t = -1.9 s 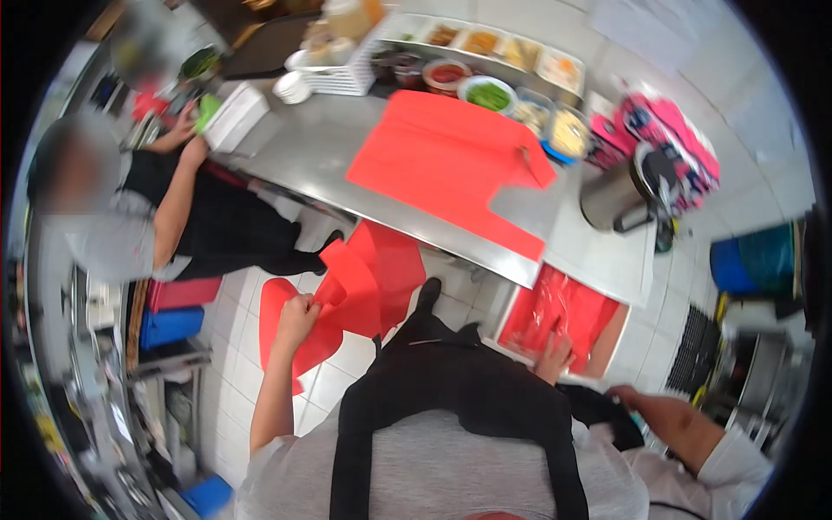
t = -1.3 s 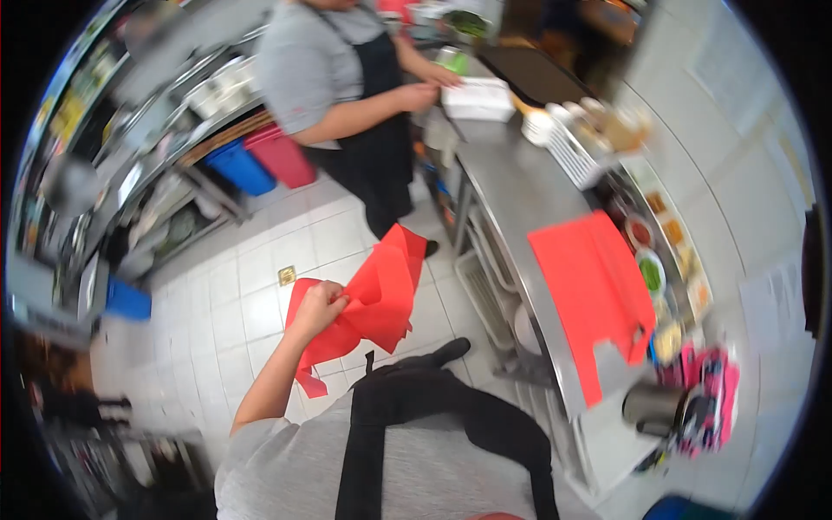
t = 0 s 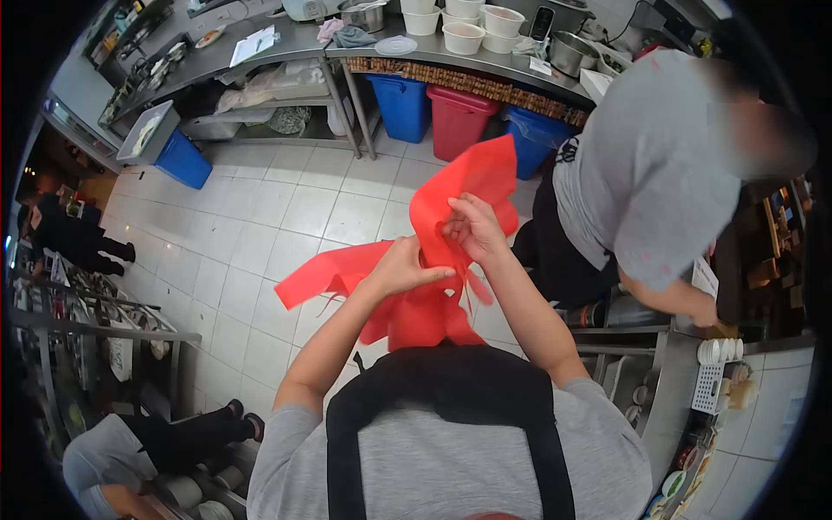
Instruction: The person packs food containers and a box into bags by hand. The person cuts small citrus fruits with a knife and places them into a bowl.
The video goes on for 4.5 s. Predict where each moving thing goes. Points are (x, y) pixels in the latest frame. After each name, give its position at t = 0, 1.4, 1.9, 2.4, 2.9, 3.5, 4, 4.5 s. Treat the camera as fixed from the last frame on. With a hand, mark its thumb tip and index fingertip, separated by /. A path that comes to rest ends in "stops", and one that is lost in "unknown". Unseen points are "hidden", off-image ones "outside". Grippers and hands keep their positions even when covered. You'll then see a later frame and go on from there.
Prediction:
small red fabric bag: (462, 208) (399, 56) (407, 54) (427, 65) (433, 69) (435, 67) (432, 69) (445, 50)
small red fabric bag: (419, 316) (386, 99) (395, 96) (407, 108) (411, 112) (413, 110) (410, 112) (379, 141)
large red fabric bag: (348, 273) (363, 95) (374, 86) (388, 94) (392, 92) (394, 85) (393, 81) (354, 121)
left hand: (447, 264)/(440, 240) (401, 40)/(408, 47) (419, 42)/(422, 41) (439, 49)/(442, 52) (446, 53)/(446, 55) (448, 52)/(449, 53) (443, 56)/(443, 57) (383, 91)/(382, 94)
right hand: (455, 196)/(452, 198) (416, 36)/(407, 39) (430, 33)/(421, 37) (455, 45)/(444, 48) (458, 48)/(447, 52) (460, 49)/(448, 52) (450, 54)/(450, 55) (498, 24)/(490, 26)

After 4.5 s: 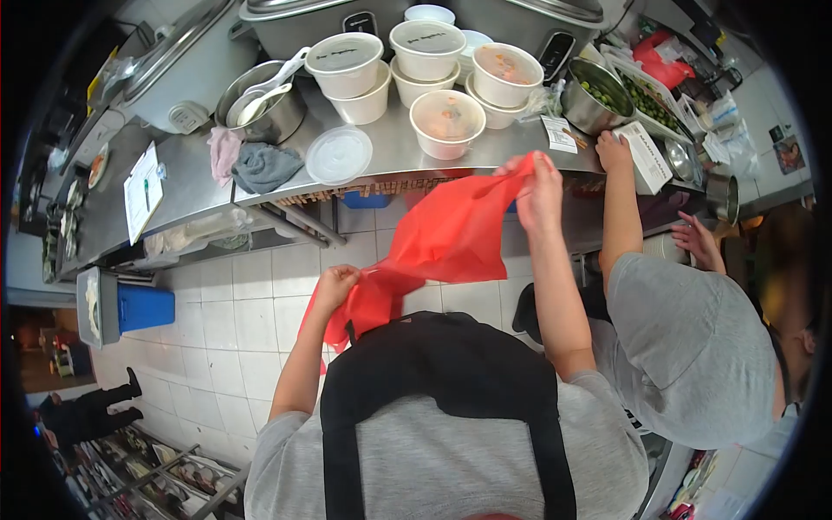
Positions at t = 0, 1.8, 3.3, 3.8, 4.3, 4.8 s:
small red fabric bag: (455, 231) (534, 219) (459, 254) (433, 206) (413, 180) (418, 183)
small red fabric bag: (368, 302) hidden outside stops
large red fabric bag: (335, 318) outside outside stops
white lidded tub of orange-topped food: (506, 71) (506, 71) (506, 71) (506, 71) (506, 71) (569, 119)
left hand: (355, 265)/(354, 263) outside (391, 212)/(421, 211) (345, 180)/(361, 168) (360, 159)/(378, 154) (367, 165)/(381, 160)
right hand: (542, 148)/(529, 157) (538, 205)/(535, 192) (546, 262)/(546, 250) (528, 191)/(518, 190) (535, 75)/(533, 77) (589, 135)/(584, 127)

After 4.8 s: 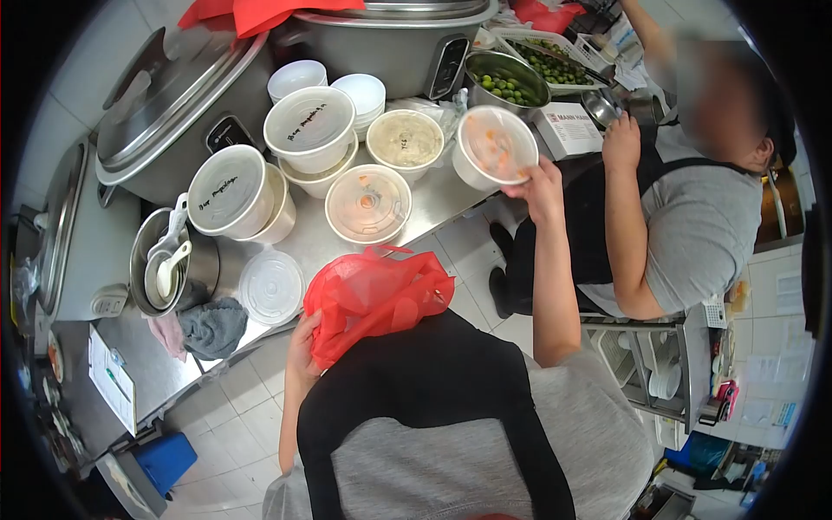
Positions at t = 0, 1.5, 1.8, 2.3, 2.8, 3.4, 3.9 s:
small red fabric bag: (374, 299) (411, 285) (450, 322) (563, 406) (612, 417) (669, 414) (712, 350)
white lidded tub of rice: (404, 143) (480, 227) (449, 345) (540, 389) (608, 417) (681, 413) (719, 347)
left hand: (317, 308)/(325, 290) (353, 255)/(376, 246) (490, 311)/(492, 289) (588, 399)/(607, 377) (620, 363)/(625, 381) (683, 393)/(677, 394) (710, 341)/(709, 330)
right hand: (524, 163)/(514, 151) (507, 254)/(503, 224) (474, 337)/(464, 314) (529, 383)/(525, 366) (608, 432)/(616, 415) (689, 432)/(690, 424) (725, 378)/(721, 373)

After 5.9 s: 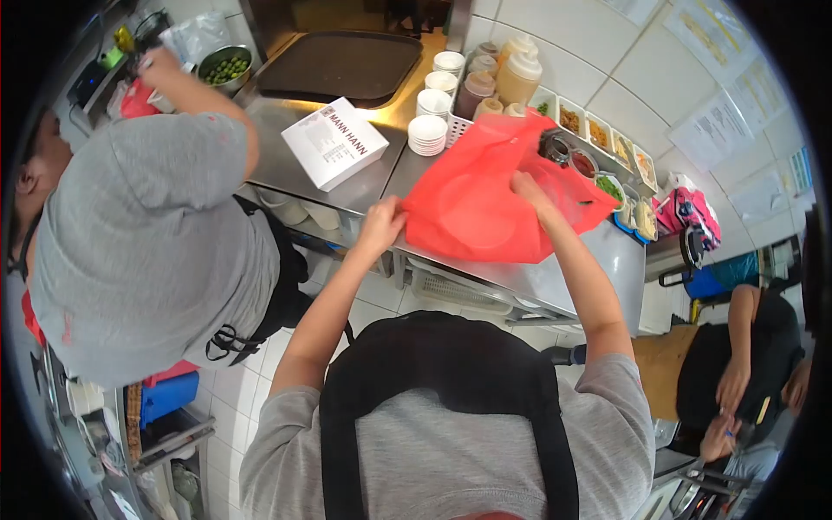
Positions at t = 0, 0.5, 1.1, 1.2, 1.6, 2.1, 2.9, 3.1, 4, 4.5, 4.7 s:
large red fabric bag: (37, 291) (37, 291) (37, 291) (37, 291) (37, 291) (37, 303) hidden (57, 399) (131, 360) (164, 423) (165, 435)
left hand: (407, 209)/(402, 196) (314, 348)/(311, 332) (199, 463)/(192, 451) (188, 467)/(181, 457) (134, 452)/(127, 445) (105, 443)/(101, 439) unknown
right hand: (506, 186)/(507, 187) (590, 151)/(586, 140) (130, 426)/(127, 421) (119, 428)/(117, 425) (51, 366)/(51, 366) (29, 326)/(31, 323) (59, 415)/(58, 415) (58, 416)/(56, 414) (150, 343)/(144, 331) (135, 426)/(138, 426) (138, 433)/(141, 435)

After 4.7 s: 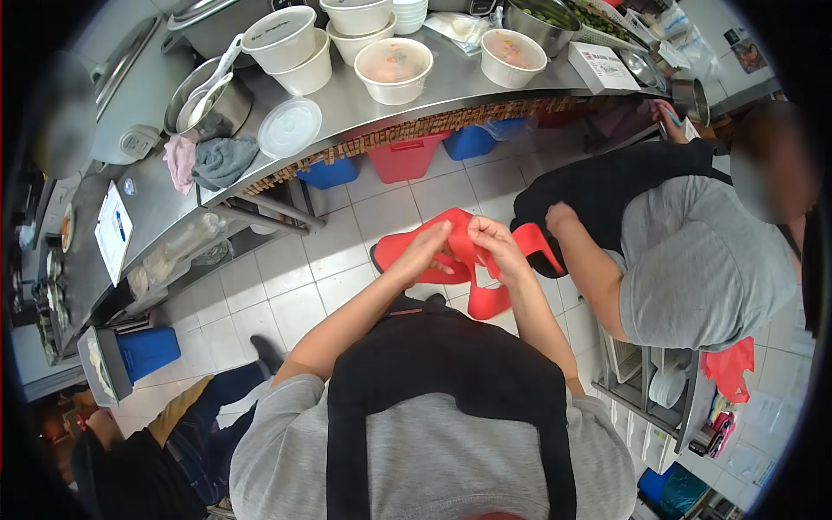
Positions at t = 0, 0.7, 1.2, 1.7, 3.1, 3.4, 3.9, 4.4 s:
large red fabric bag: (455, 253) (425, 217) (459, 245) (477, 226) (405, 204) (393, 130) hidden hidden
white lidded tub of orange-topped food: (512, 57) (512, 57) (512, 57) (512, 57) (512, 57) (512, 57) (528, 56) (558, 57)
left hand: (449, 220)/(458, 229) (350, 243)/(347, 252) (451, 228)/(461, 200) (428, 235)/(431, 220) (299, 215)/(328, 203) (298, 147)/(329, 147) unknown
right hand: (473, 226)/(474, 233) (537, 206)/(530, 207) (508, 183)/(508, 198) (550, 213)/(550, 207) (491, 179)/(482, 178) (525, 85)/(524, 87) (552, 71)/(550, 66) (583, 72)/(576, 66)

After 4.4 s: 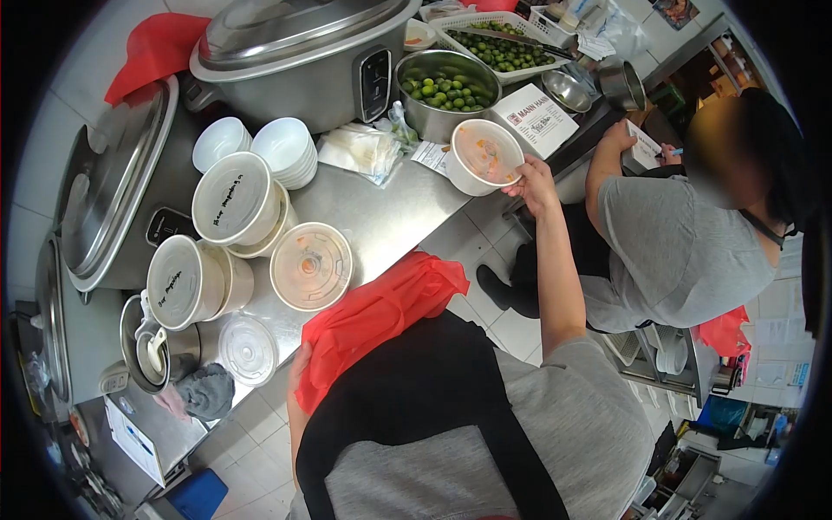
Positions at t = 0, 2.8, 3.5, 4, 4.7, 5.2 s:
large red fabric bag: hidden (359, 343) (302, 365) (312, 351) (301, 353) (293, 326)
white lidded tub of orange-topped food: (485, 156) (541, 108) stops
stack of two white tubs with handwritten lid: (243, 205) (243, 205) (243, 205) (243, 205) (260, 203) (249, 190)
right hand: (518, 165)/(506, 154) (482, 160)/(488, 153) (390, 287)/(377, 279) (277, 311)/(274, 304) (293, 212)/(283, 198) (299, 194)/(287, 188)

